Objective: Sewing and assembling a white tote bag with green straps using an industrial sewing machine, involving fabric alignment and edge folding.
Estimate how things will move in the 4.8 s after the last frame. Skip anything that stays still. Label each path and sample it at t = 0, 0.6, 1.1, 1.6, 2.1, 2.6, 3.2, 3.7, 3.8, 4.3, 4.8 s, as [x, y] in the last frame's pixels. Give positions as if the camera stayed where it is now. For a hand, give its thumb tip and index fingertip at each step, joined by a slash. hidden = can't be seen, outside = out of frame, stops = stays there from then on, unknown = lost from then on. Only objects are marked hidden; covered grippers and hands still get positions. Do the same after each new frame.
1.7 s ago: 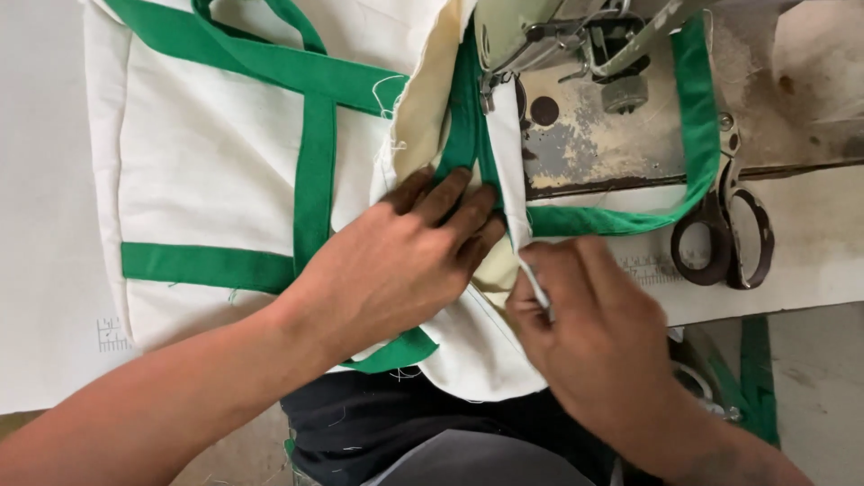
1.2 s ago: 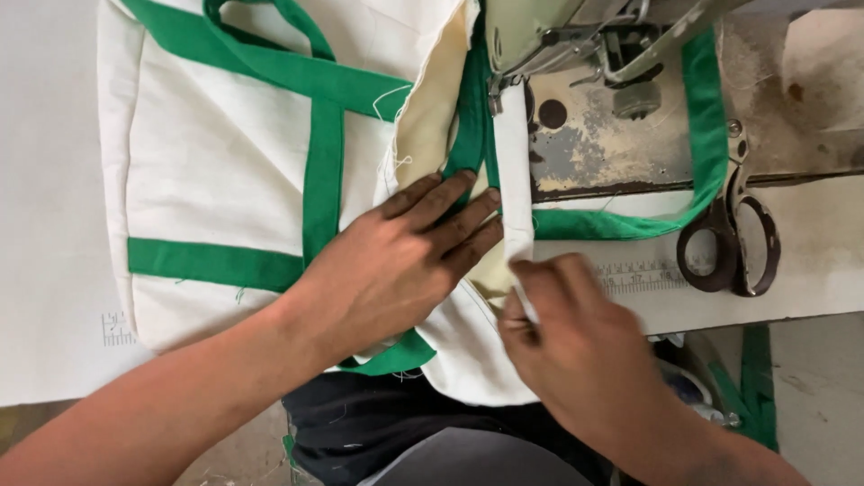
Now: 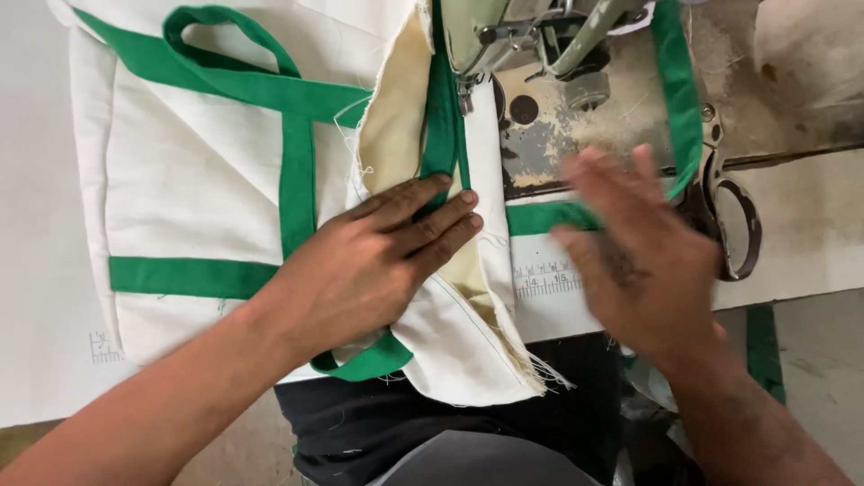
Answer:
left hand: [418, 260]/[482, 225] [432, 261]/[482, 217] [453, 254]/[470, 219] [451, 259]/[484, 225] [479, 220]/[483, 219] [452, 224]/[475, 222] [461, 240]/[489, 224] [439, 254]/[474, 243] [427, 245]/[477, 244] [474, 231]/[478, 227] [488, 214]/[487, 217]
right hand: [540, 245]/[555, 183] [494, 287]/[500, 225] [515, 300]/[535, 308] [537, 281]/[532, 280] [520, 291]/[544, 295] [503, 292]/[526, 311] [527, 292]/[553, 294] [507, 315]/[515, 322] [513, 316]/[519, 309] [520, 300]/[544, 316] [509, 309]/[536, 303]

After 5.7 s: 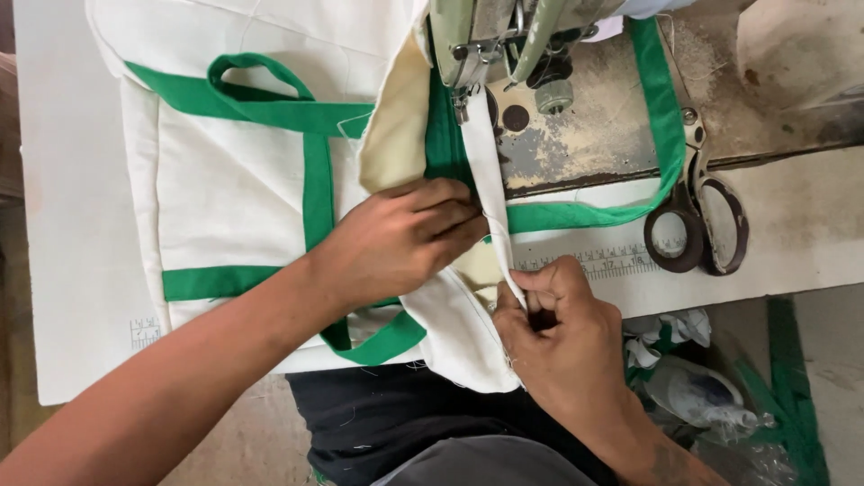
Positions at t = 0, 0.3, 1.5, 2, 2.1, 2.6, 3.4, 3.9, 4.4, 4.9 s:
white tote bag with green straps: [308, 182] [306, 178] [295, 199] [290, 201] [290, 199] [289, 202] [282, 203] [293, 198] [297, 194] [300, 189]
left hand: [470, 228]/[481, 218] [468, 211]/[471, 218] [460, 291]/[470, 242] [449, 273]/[463, 215] [451, 282]/[468, 221] [449, 275]/[471, 221] [440, 257]/[459, 214] [459, 229]/[465, 220] [451, 255]/[448, 261] [415, 349]/[438, 383]
right hand: [501, 297]/[518, 288] [500, 297]/[516, 285] [497, 313]/[499, 297] [504, 309]/[501, 291] [498, 314]/[497, 291] [500, 251]/[498, 196] [487, 282]/[474, 225] [488, 287]/[498, 183] [482, 286]/[533, 144] [489, 284]/[480, 214]

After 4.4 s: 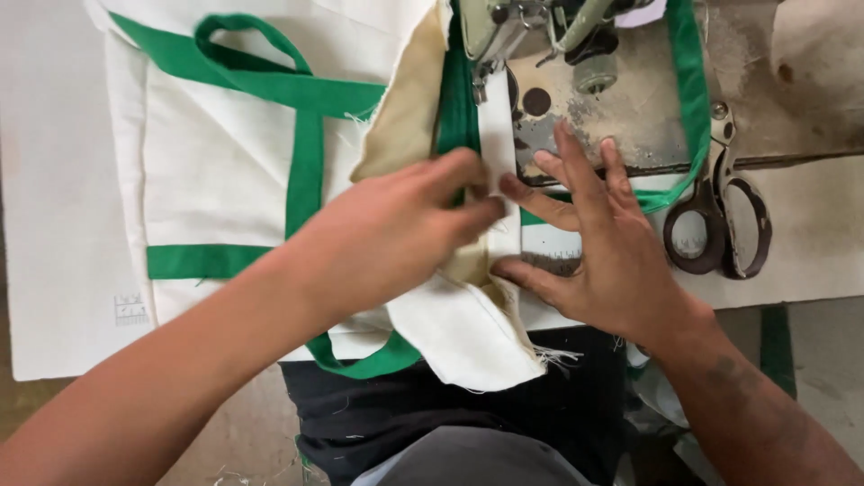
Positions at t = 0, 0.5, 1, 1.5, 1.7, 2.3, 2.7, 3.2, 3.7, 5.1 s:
white tote bag with green straps: [300, 169] [304, 162] [301, 167] [298, 171] [298, 173] [295, 176] [294, 170] [290, 173] [288, 137] [316, 115]
left hand: [462, 244]/[458, 249] [425, 343]/[449, 381] [463, 279]/[476, 231] [450, 229]/[451, 210] [458, 240]/[475, 184] [448, 249]/[474, 205] [454, 242]/[472, 183] [451, 262]/[480, 202] [447, 224]/[476, 167] [497, 324]/[493, 304]
right hand: [491, 278]/[561, 128] [499, 276]/[495, 202] [499, 275]/[493, 209] [497, 274]/[490, 212] [498, 273]/[488, 212] [495, 273]/[494, 209] [499, 272]/[489, 221] [500, 272]/[486, 222] [501, 245]/[491, 185] [496, 177]/[498, 110]

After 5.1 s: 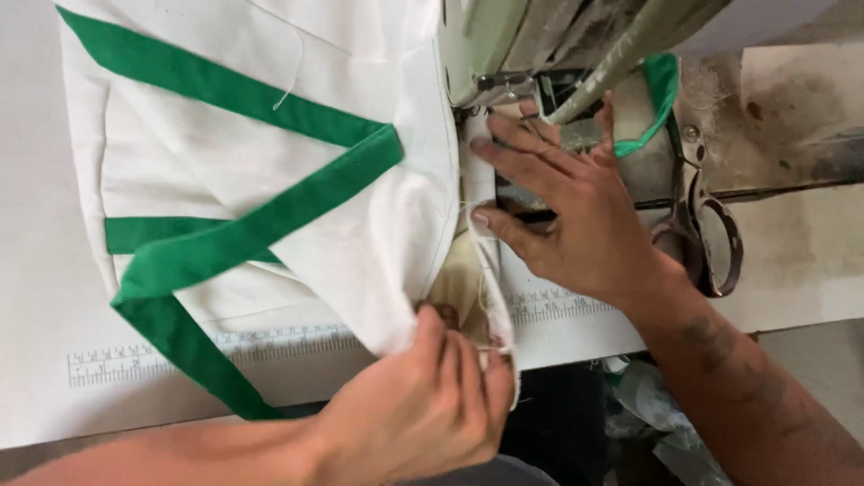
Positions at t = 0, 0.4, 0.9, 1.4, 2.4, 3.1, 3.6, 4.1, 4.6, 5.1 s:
white tote bag with green straps: [290, 162] [289, 155] [279, 151] [278, 153] [269, 161] [259, 136] [248, 113] [310, 116] [230, 169] [220, 225]
left hand: [485, 375]/[481, 352] [493, 368]/[492, 343] [474, 333]/[457, 237] [474, 317]/[421, 286] [440, 310]/[464, 251] [461, 182]/[449, 74] [453, 156]/[444, 43] [288, 203]/[327, 172] [419, 308]/[354, 270] [423, 352]/[436, 298]
right hand: [480, 220]/[481, 153] [478, 264]/[513, 230] [488, 278]/[510, 251] [486, 288]/[483, 251] [482, 277]/[472, 226] [503, 259]/[493, 231] [495, 238]/[498, 216] [489, 220]/[477, 190] [495, 405]/[487, 388] [519, 414]/[518, 426]

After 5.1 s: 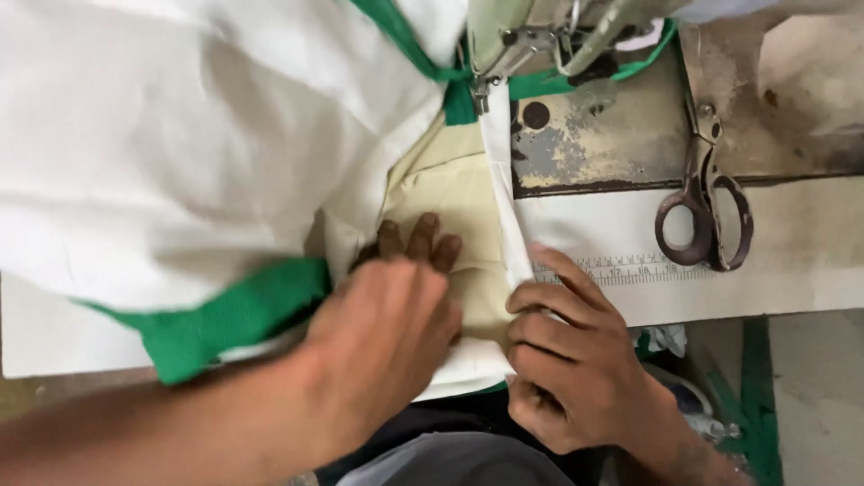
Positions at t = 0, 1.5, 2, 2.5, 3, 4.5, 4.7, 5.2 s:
white tote bag with green straps: [263, 175] [271, 156] [262, 153] [273, 146] [270, 99] [267, 218] stops
left hand: [436, 311]/[452, 262] [469, 236]/[494, 190] [467, 235]/[492, 191] [466, 218]/[488, 162] [458, 186]/[463, 156] [446, 243]/[447, 245] [446, 246]/[491, 209] [449, 250]/[484, 217]
right hand: [525, 361]/[523, 374] [520, 276]/[506, 264] [493, 248]/[492, 168] [494, 224]/[492, 147] [491, 185]/[497, 102] [512, 237]/[540, 223] [527, 236]/[545, 231] [508, 252]/[505, 255]

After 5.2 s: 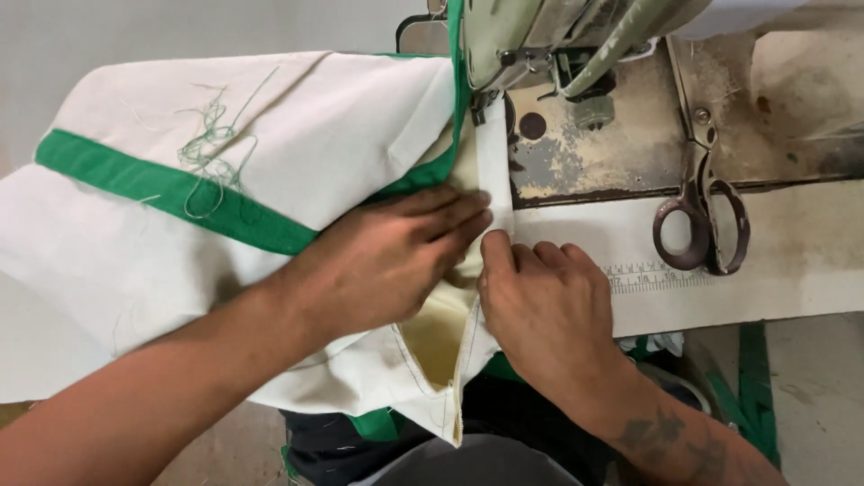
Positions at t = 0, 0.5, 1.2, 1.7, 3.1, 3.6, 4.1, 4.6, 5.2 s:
white tote bag with green straps: [270, 229] [275, 228] [278, 227] [272, 229] [234, 83] [306, 267] [312, 265] [320, 245] [309, 250]
left hand: [450, 259]/[485, 226] [453, 274]/[490, 214] [438, 282]/[489, 237] [450, 279]/[492, 238] [402, 218]/[443, 187] [444, 451]/[448, 441] [395, 320]/[396, 220] [380, 90]/[354, 56] [299, 44]/[324, 78]
right hand: [509, 259]/[507, 262] [504, 257]/[504, 206] [504, 262]/[506, 196] [500, 262]/[496, 216] [518, 210]/[541, 116] [747, 225]/[795, 159] [520, 295]/[555, 294] [507, 286]/[542, 230] [382, 147]/[381, 119]

